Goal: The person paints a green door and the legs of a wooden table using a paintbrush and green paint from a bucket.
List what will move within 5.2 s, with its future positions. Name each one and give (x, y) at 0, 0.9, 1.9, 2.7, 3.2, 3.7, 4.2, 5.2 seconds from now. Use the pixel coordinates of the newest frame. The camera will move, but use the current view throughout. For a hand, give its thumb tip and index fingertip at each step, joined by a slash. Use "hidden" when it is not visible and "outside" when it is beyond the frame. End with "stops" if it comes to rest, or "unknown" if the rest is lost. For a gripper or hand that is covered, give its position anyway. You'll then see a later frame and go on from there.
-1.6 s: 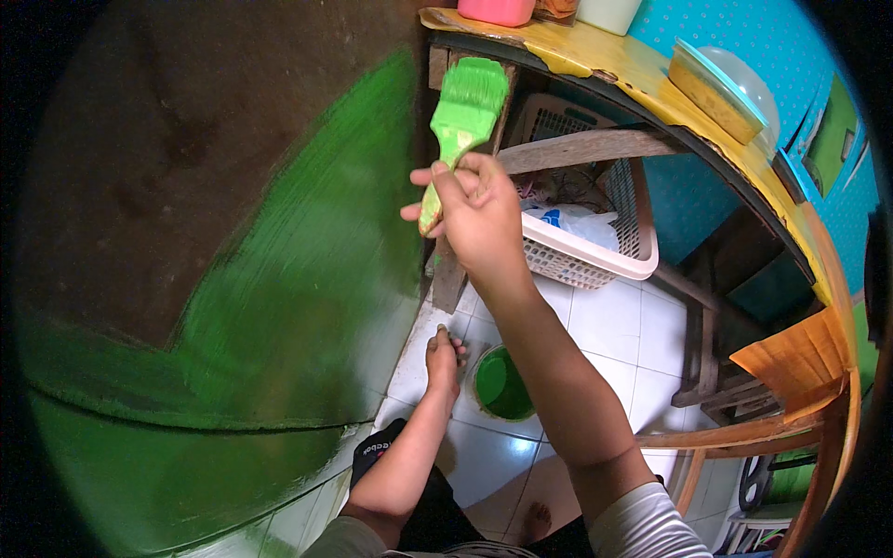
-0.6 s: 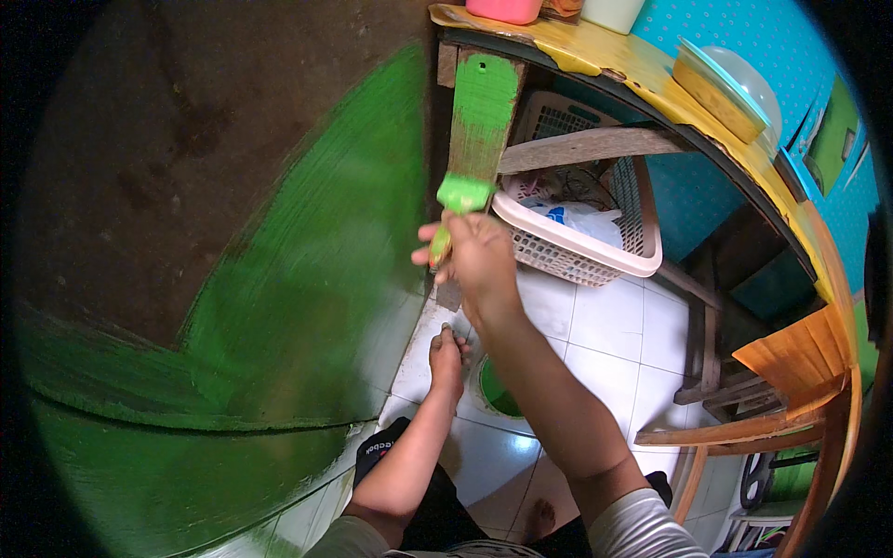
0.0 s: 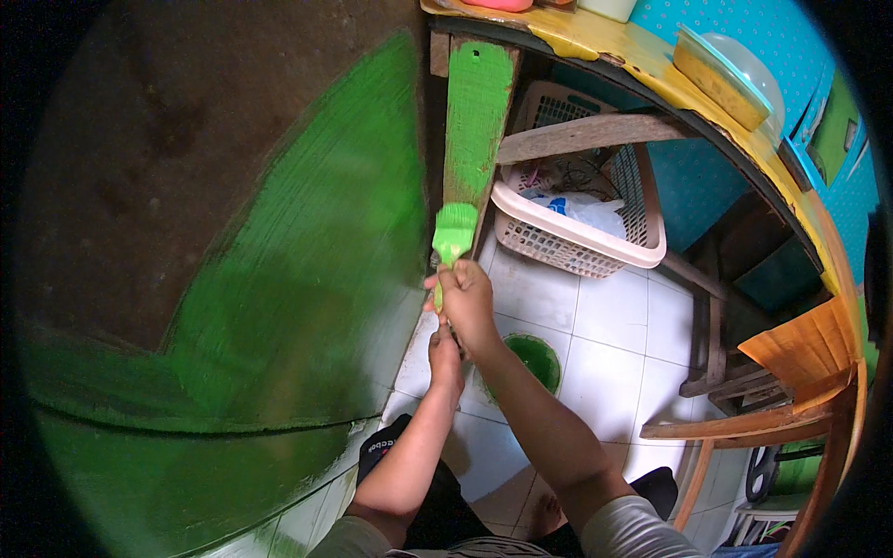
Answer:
green paintbrush: (451, 244) (449, 118) (465, 85) (471, 79) (487, 91) (511, 176) (531, 378) (518, 363)
right hand: (442, 262)/(440, 268) (434, 157)/(442, 151) (485, 127)/(495, 105) (490, 116)/(497, 119) (508, 124)/(507, 128) (526, 207)/(521, 189) (543, 389)/(543, 386) (530, 373)/(530, 373)

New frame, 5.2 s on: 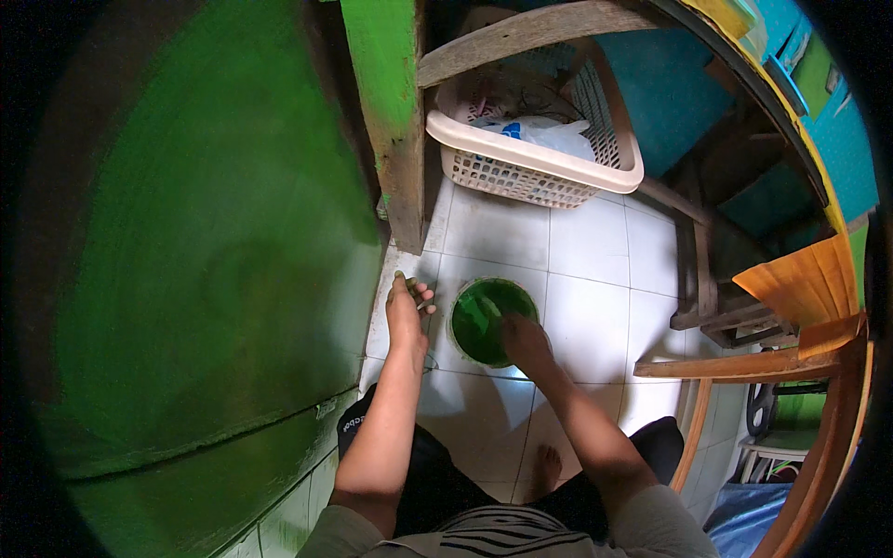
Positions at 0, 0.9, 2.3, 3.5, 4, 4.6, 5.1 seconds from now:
green paintbrush: (490, 311) (411, 242) (377, 147) (411, 192) (468, 110) (551, 88) (597, 92)
left hand: (399, 274)/(416, 280) (398, 277)/(419, 285) (364, 289)/(383, 288) (376, 283)/(394, 283) (380, 282)/(400, 283) (383, 280)/(403, 283) (386, 279)/(408, 282)
right hand: (505, 321)/(505, 321) (419, 261)/(415, 262) (375, 181)/(384, 171) (412, 224)/(424, 203) (480, 163)/(487, 130) (563, 141)/(573, 109) (604, 144)/(612, 114)

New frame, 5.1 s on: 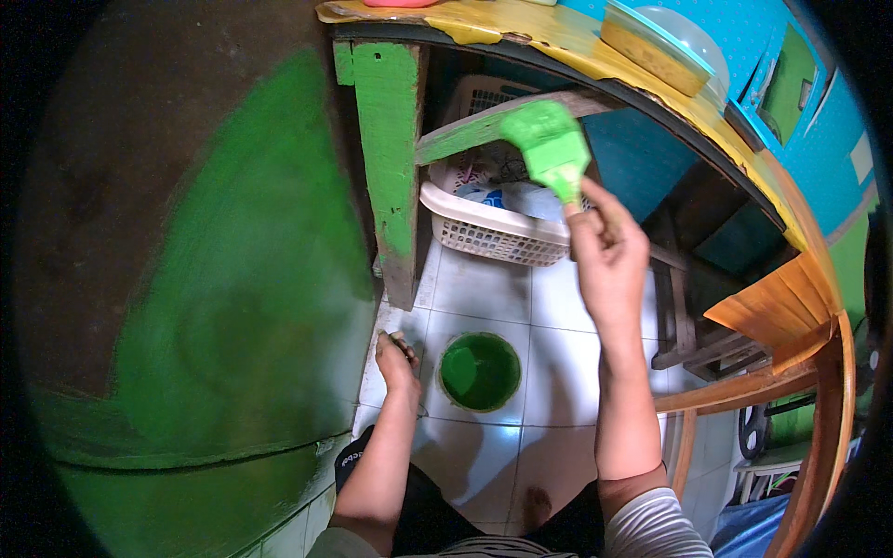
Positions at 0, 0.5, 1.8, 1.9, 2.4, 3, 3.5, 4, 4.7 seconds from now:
green paintbrush: (561, 169) (591, 157) (468, 363) (479, 362) (497, 377) (493, 226) (564, 170) (584, 166) (562, 170)
left hand: (381, 331)/(401, 334) (381, 330)/(401, 334) (416, 329)/(427, 341) (419, 328)/(431, 341) (406, 321)/(422, 334) (397, 323)/(414, 332) (397, 323)/(414, 332) stops
right hand: (566, 214)/(574, 186) (604, 202)/(602, 177) (475, 375)/(471, 364) (489, 372)/(489, 365) (523, 386)/(518, 392) (515, 267)/(512, 248) (573, 220)/(574, 197) (601, 215)/(603, 196) (595, 215)/(593, 197)

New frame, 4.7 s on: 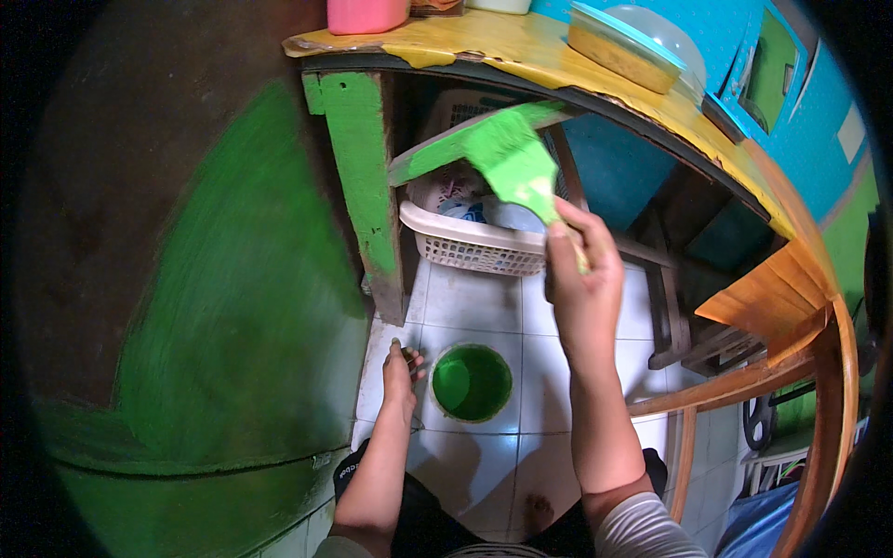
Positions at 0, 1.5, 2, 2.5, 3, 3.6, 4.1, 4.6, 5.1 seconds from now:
green paintbrush: (527, 181) (488, 212) (440, 207) (422, 222) (452, 221) (474, 195) (506, 197) (601, 183) (545, 184)
right hand: (563, 223)/(561, 205) (501, 260)/(511, 238) (448, 255)/(454, 230) (444, 258)/(445, 234) (470, 240)/(468, 228) (497, 209)/(492, 198) (523, 216)/(519, 203) (603, 210)/(600, 197) (539, 220)/(547, 203)

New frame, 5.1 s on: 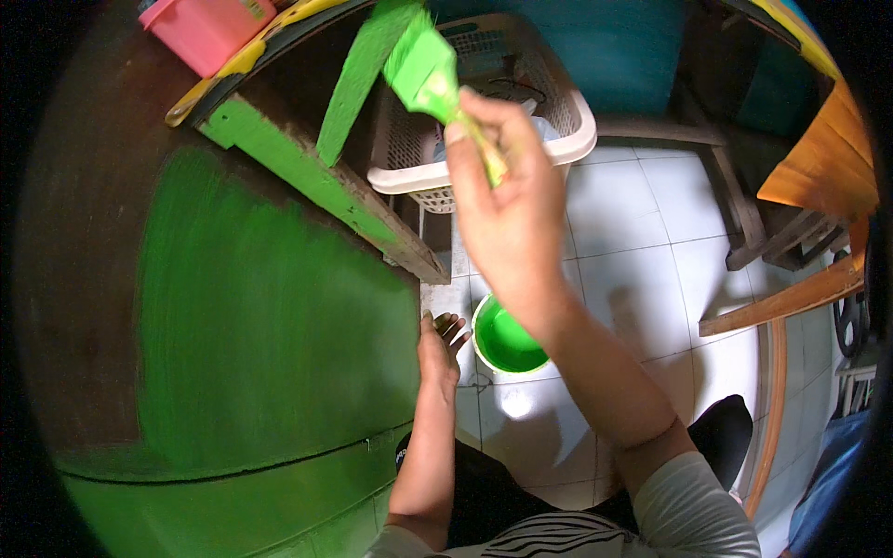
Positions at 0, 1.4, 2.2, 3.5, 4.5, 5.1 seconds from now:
green paintbrush: (440, 95) (397, 260) (506, 313) (509, 322) (413, 287) (410, 279)
left hand: (423, 314)/(446, 317) (394, 335)/(406, 331) (393, 333)/(409, 328) (401, 322)/(416, 321) (345, 353)/(371, 349) (349, 360)/(377, 356)
right hand: (449, 141)/(460, 115) (421, 286)/(418, 268) (528, 318)/(520, 311) (515, 322)/(518, 322) (410, 298)/(408, 300) (406, 289)/(404, 294)

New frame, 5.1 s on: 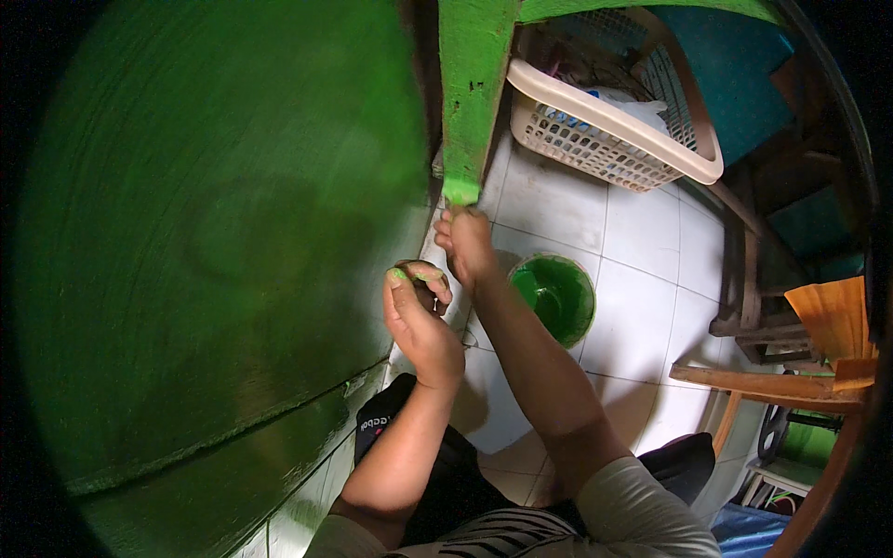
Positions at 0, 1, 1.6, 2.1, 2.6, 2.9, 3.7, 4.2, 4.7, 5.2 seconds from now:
green paintbrush: (459, 199) (449, 133) (461, 219) (473, 224) (496, 249) (549, 268) (553, 293) (515, 285) (524, 288) (560, 293)
white plastic laundry basket: (610, 102) (610, 102) (610, 102) (610, 102) (621, 101) (692, 141) stops
left hand: (386, 274)/(427, 281) (365, 330)/(412, 299) (379, 335)/(429, 298) (599, 153)/(556, 164) (606, 111)/(606, 122) (679, 143)/(670, 150) (717, 141)/(690, 158) (712, 378)/(702, 336) (707, 402)/(689, 361) (698, 404)/(690, 366)
right hand: (449, 209)/(445, 213) (435, 150)/(428, 170) (453, 222)/(452, 233) (481, 287)/(475, 258) (507, 317)/(507, 294) (557, 315)/(550, 308) (571, 307)/(565, 302) (522, 301)/(521, 300) (542, 291)/(538, 286) (584, 293)/(574, 298)

